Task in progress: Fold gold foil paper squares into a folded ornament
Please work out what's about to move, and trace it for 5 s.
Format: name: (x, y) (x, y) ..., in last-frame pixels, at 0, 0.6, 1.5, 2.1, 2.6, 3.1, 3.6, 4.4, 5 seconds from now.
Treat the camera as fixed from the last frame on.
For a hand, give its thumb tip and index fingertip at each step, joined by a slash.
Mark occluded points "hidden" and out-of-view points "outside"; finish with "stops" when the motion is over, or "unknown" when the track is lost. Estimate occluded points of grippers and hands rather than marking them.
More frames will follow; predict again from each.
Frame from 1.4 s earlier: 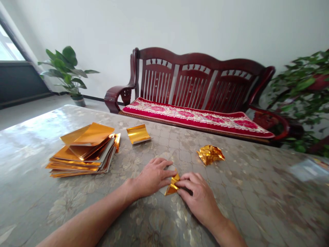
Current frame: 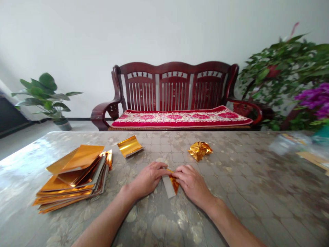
folded gold foil paper piece: (171, 184) (172, 183) (172, 184) (174, 183) (174, 182) (178, 182) (176, 179) (176, 175) (178, 177)
left hand: (160, 175)/(173, 174) (159, 173)/(170, 169) (160, 175)/(160, 155) (166, 170)/(157, 156) (164, 174)/(170, 169) (169, 173)/(171, 175) (167, 173)/(170, 174) (172, 175)/(173, 177) (172, 173)/(173, 179)
right hand: (176, 178)/(171, 176) (176, 177)/(171, 178) (178, 177)/(170, 177) (177, 178)/(170, 177) (176, 178)/(171, 179) (182, 175)/(174, 173) (181, 181)/(179, 184) (184, 178)/(183, 183) (185, 174)/(180, 176)

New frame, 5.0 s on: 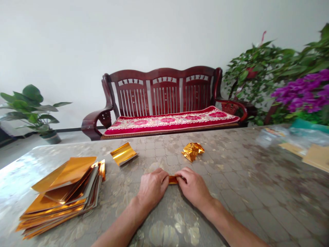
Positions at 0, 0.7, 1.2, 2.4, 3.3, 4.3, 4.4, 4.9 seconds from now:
folded gold foil paper piece: (173, 180) (172, 177) (172, 183) (174, 185) (173, 192) (175, 193) (175, 193) (180, 195)
left hand: (166, 176)/(168, 182) (168, 178)/(168, 184) (175, 179)/(174, 184) (172, 177)/(176, 181) (171, 173)/(171, 184) (171, 175)/(171, 180) (171, 175)/(171, 181) (171, 177)/(171, 183)
right hand: (180, 176)/(175, 178) (178, 170)/(172, 172) (176, 174)/(174, 172) (178, 174)/(177, 179) (177, 180)/(170, 174) (178, 179)/(176, 183) (179, 180)/(177, 183) (177, 178)/(176, 183)

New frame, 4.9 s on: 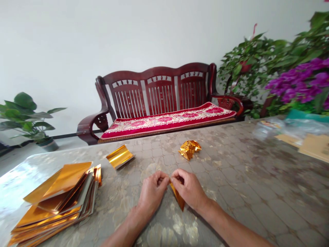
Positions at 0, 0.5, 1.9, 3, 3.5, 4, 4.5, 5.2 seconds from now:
folded gold foil paper piece: (177, 195) (177, 195) (167, 171) (164, 177) (163, 178) (162, 182) (164, 182) (163, 185)
left hand: (168, 177)/(168, 184) (166, 177)/(166, 184) (166, 174)/(160, 176) (167, 176)/(167, 180) (168, 177)/(168, 181) (167, 180)/(168, 186) (167, 180)/(168, 186) (167, 174)/(169, 178)
right hand: (173, 178)/(173, 183) (174, 180)/(172, 184) (176, 171)/(176, 170) (175, 173)/(173, 176) (174, 176)/(172, 178) (175, 179)/(175, 186) (176, 180)/(173, 186) (173, 178)/(170, 180)

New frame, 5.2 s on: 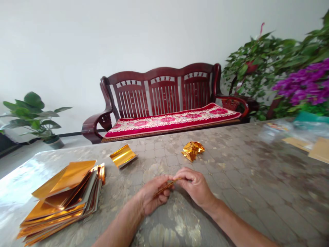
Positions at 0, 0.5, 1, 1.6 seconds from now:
folded gold foil paper piece: (166, 186) (171, 173) stops
left hand: (170, 175)/(171, 179) (163, 171)/(163, 168) (164, 173)/(163, 172) (165, 174)/(165, 176)
right hand: (176, 179)/(173, 181) (181, 172)/(179, 172) (180, 174)/(178, 173) (181, 176)/(178, 174)

